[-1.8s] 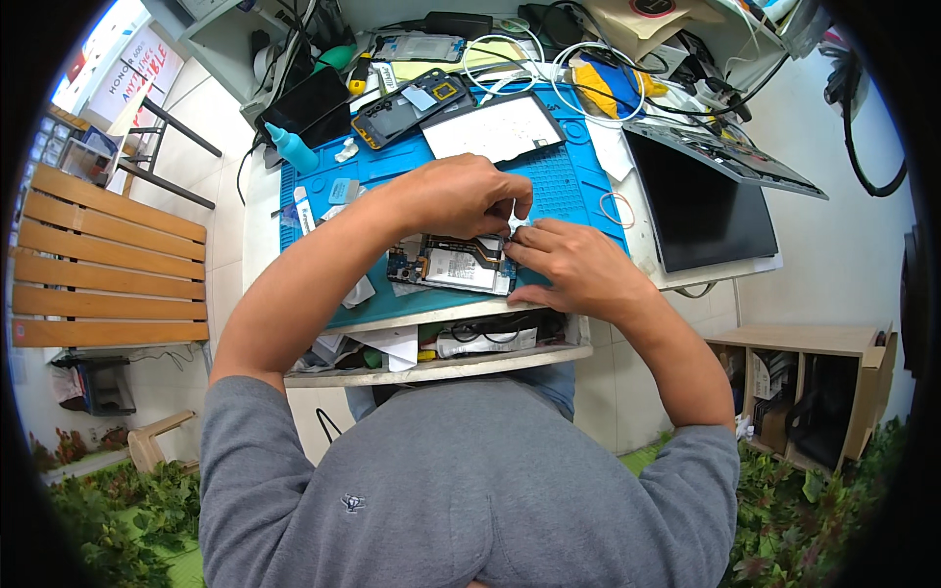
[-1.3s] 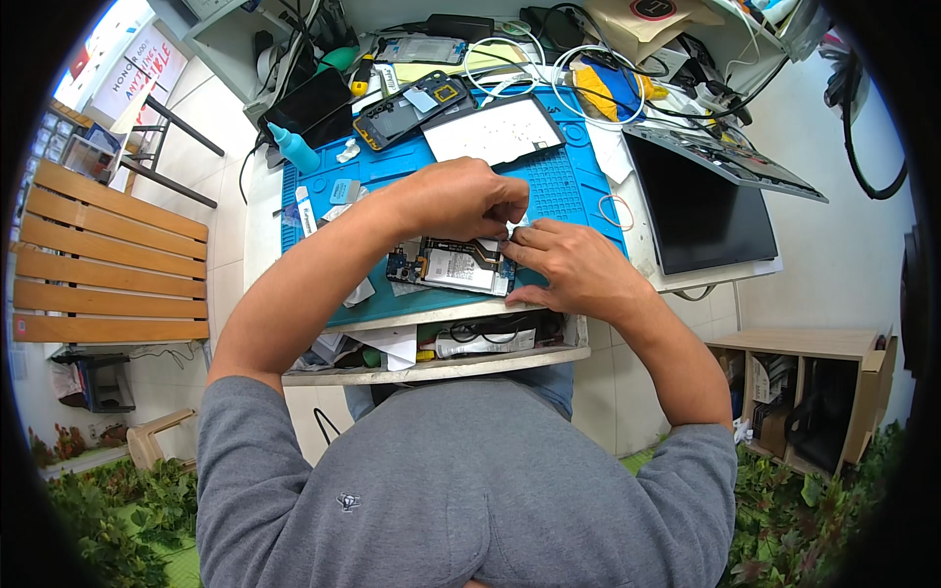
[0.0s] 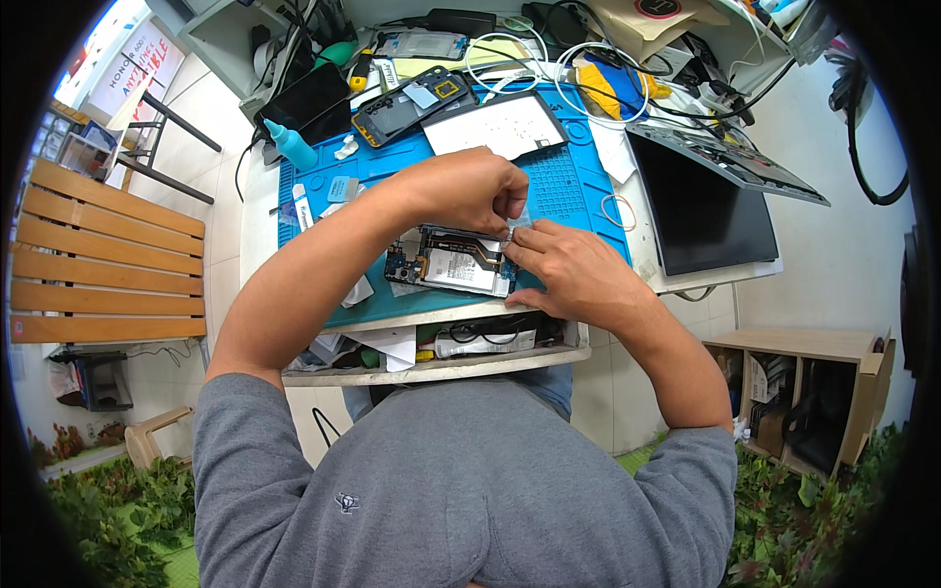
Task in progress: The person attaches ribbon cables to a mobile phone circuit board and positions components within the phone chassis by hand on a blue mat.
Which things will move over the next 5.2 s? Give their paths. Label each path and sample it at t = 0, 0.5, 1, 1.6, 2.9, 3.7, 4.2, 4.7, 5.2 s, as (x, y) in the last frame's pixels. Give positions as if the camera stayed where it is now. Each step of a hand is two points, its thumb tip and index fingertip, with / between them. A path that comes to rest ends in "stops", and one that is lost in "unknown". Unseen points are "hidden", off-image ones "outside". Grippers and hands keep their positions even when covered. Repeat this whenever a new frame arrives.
left hand: (500, 234)/(506, 215) (500, 232)/(509, 216) (493, 235)/(498, 220) (485, 241)/(479, 231) (483, 233)/(477, 222) (490, 237)/(481, 227) (488, 237)/(480, 227) (487, 239)/(479, 226) (482, 248)/(475, 232)
right hand: (515, 301)/(514, 252) (513, 302)/(514, 253) (512, 304)/(513, 255) (501, 300)/(508, 258) (499, 298)/(505, 258) (502, 300)/(507, 258) (501, 301)/(506, 257) stops

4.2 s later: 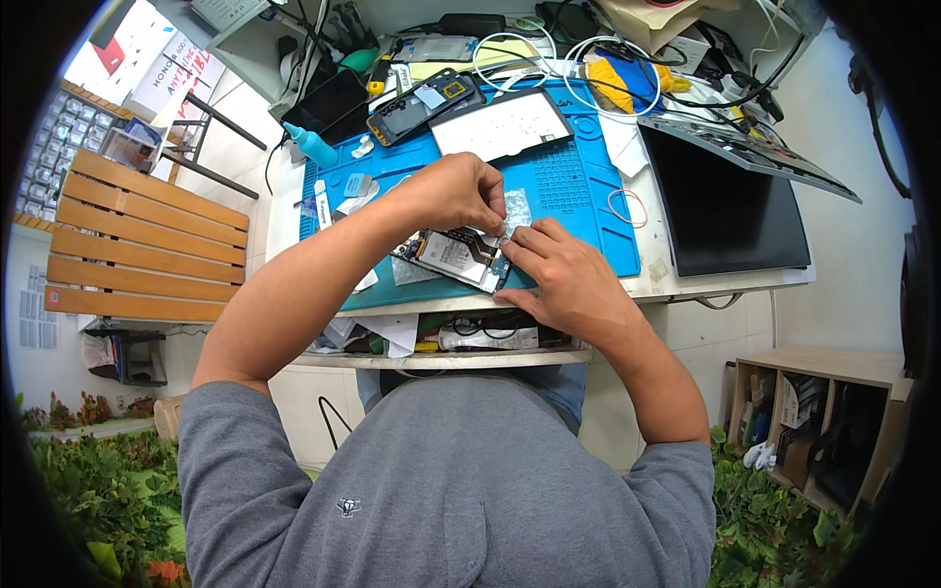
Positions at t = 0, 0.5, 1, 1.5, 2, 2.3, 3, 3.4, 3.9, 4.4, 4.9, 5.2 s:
left hand: (496, 233)/(488, 223) (494, 235)/(487, 221) (489, 243)/(483, 227) (487, 244)/(482, 228) (487, 244)/(483, 228) (486, 243)/(480, 228) (487, 244)/(483, 228) (488, 246)/(482, 228) (490, 245)/(484, 227) (490, 228)/(482, 212) (411, 239)/(389, 228) (372, 250)/(356, 246)

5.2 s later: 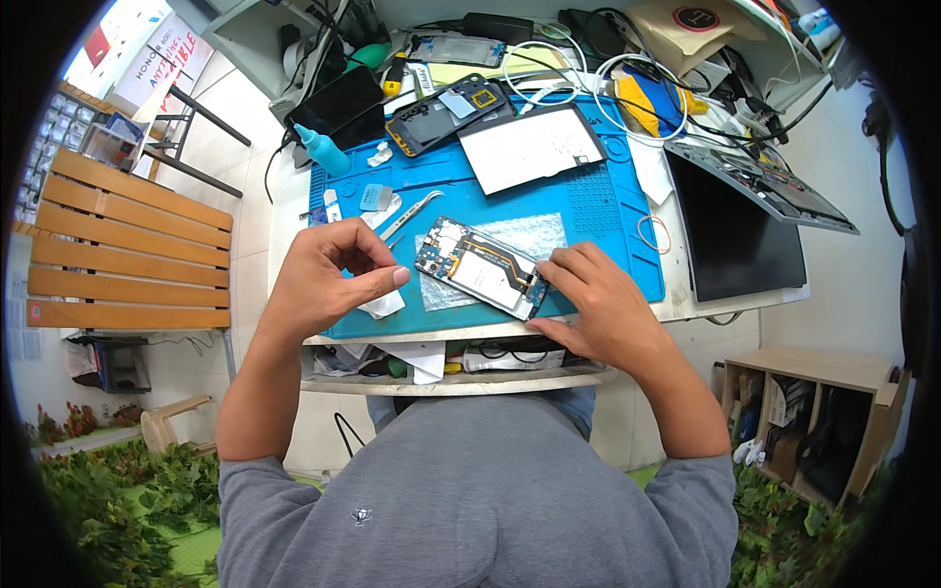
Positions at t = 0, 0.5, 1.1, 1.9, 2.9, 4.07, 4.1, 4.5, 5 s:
dark phone midframe with yellow trim: (444, 116) (444, 116) (444, 116) (444, 116) (446, 112) (551, 195) (547, 201) (489, 277) (424, 238)
left hand: (404, 276)/(383, 271) (464, 229)/(468, 204) (532, 249)/(536, 229) (531, 246)/(541, 237) (435, 155)/(415, 108) (445, 253)/(380, 120) (438, 251)/(373, 115) (421, 318)/(450, 217) (377, 294)/(375, 204)
right hand: (537, 326)/(543, 268) (532, 321)/(546, 261) (534, 323)/(542, 269) (534, 321)/(541, 268) (542, 320)/(550, 238) (546, 207)/(527, 202) (544, 212)/(528, 212) (535, 259)/(517, 231) (571, 240)/(568, 202)

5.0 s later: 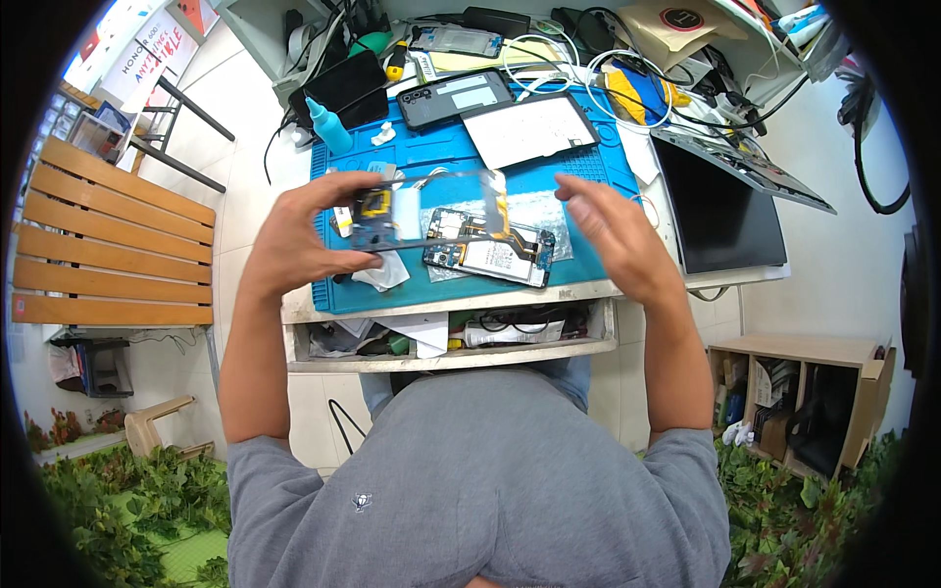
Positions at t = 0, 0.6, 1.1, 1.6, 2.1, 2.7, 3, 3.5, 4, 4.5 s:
dark phone midframe with yellow trim: (429, 210) (417, 202) (468, 233) (492, 234) (496, 236) stops
left hand: (381, 265)/(381, 178) (376, 268)/(362, 181) (422, 281)/(421, 201) (450, 277)/(453, 200) (446, 276)/(448, 195) (441, 272)/(453, 197) (449, 279)/(455, 211) (448, 284)/(457, 220) (462, 272)/(462, 209) (519, 214)/(506, 209)
right hand: (569, 210)/(563, 178) (525, 284)/(516, 196) (539, 274)/(528, 174) (545, 273)/(546, 197) (546, 275)/(546, 198) (559, 270)/(553, 199) (560, 264)/(549, 197) (563, 273)/(548, 210) (560, 266)/(552, 207) (549, 275)/(551, 214)

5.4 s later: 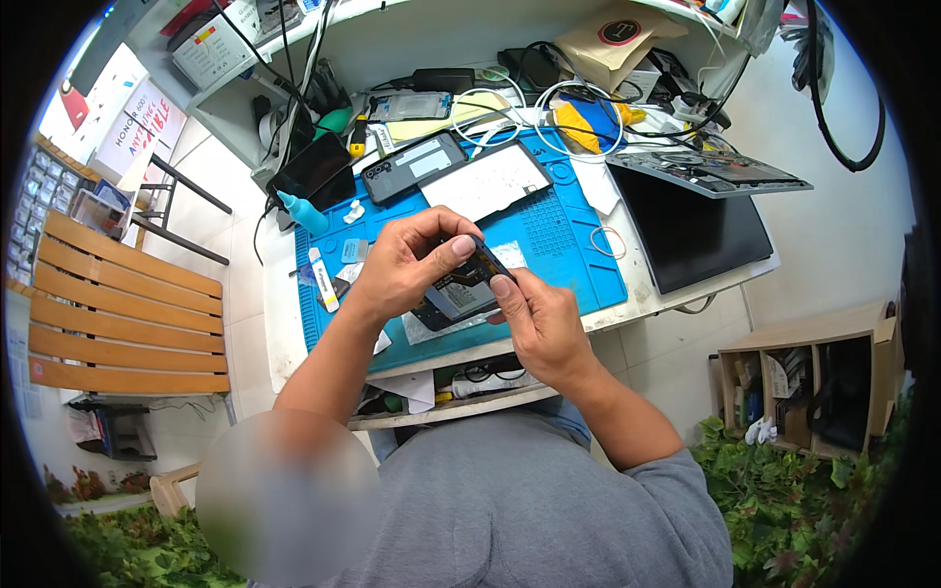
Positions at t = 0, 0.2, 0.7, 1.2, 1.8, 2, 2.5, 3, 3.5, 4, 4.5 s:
opened phone chassis with white battery and ribbon cables: (460, 285) (457, 287) (457, 287) (465, 280) (476, 284) (476, 279) (473, 260) (482, 256) (473, 238) (482, 231) (484, 232)
dark phone midframe with yellow trim: (460, 285) (457, 287) (456, 287) (463, 280) (474, 285) (474, 280) (471, 261) (479, 256) (470, 238) (479, 232) (482, 233)
left hand: (473, 247)/(477, 246) (465, 251)/(469, 246) (463, 235)/(473, 238) (457, 225)/(463, 232) (459, 240)/(463, 246) (456, 242)/(459, 252) (444, 227)/(450, 238) (448, 250)/(453, 254) (436, 248)/(444, 251) (446, 263)/(450, 265) (456, 273)/(457, 269)
right hand: (491, 281)/(489, 296) (484, 282)/(480, 293) (492, 265)/(477, 272) (505, 257)/(482, 273) (521, 234)/(491, 252) (524, 231)/(495, 254) (509, 250)/(479, 265) (513, 251)/(488, 266) (505, 261)/(476, 283) (517, 253)/(485, 268) (477, 291)/(463, 304)

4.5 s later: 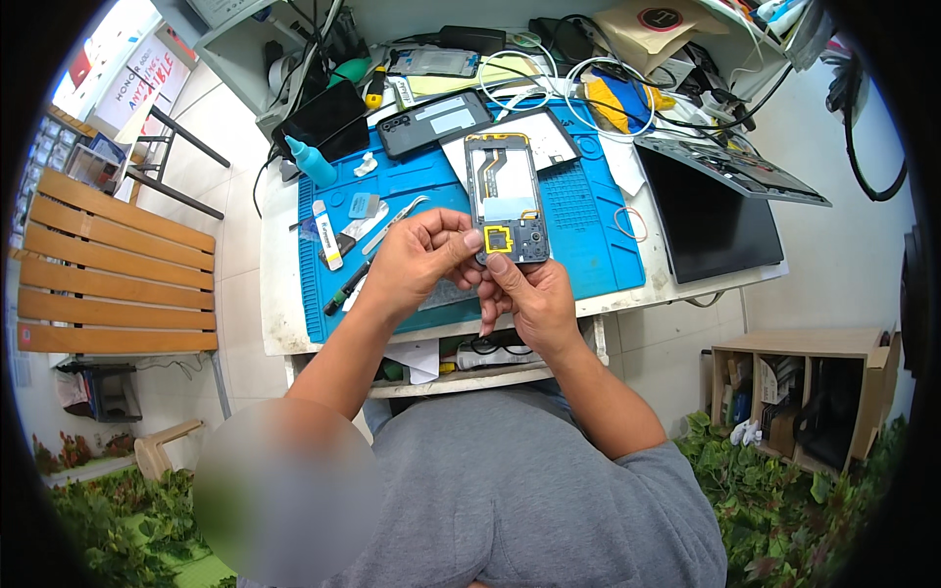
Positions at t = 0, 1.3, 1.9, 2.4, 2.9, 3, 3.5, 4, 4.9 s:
opened phone chassis with white battery and ribbon cables: (506, 197) (520, 214) (520, 231) (516, 244) (512, 260) (518, 263) (514, 277) (509, 284) (499, 248)
dark phone midframe with yellow trim: (506, 197) (520, 214) (520, 231) (516, 244) (512, 260) (518, 263) (514, 277) (509, 284) (499, 248)
left hand: (476, 237)/(475, 232) (484, 261)/(480, 244) (478, 236)/(482, 256) (481, 237)/(486, 244) (471, 224)/(474, 224) (470, 230)/(466, 200) (455, 243)/(471, 230) (456, 239)/(475, 228) (467, 270)/(466, 215)
right hand: (496, 258)/(478, 270) (566, 217)/(518, 237) (567, 213)/(520, 217) (566, 210)/(521, 214) (553, 215)/(512, 227) (543, 210)/(506, 225) (525, 214)/(497, 240) (514, 221)/(489, 251) (527, 193)/(491, 217)

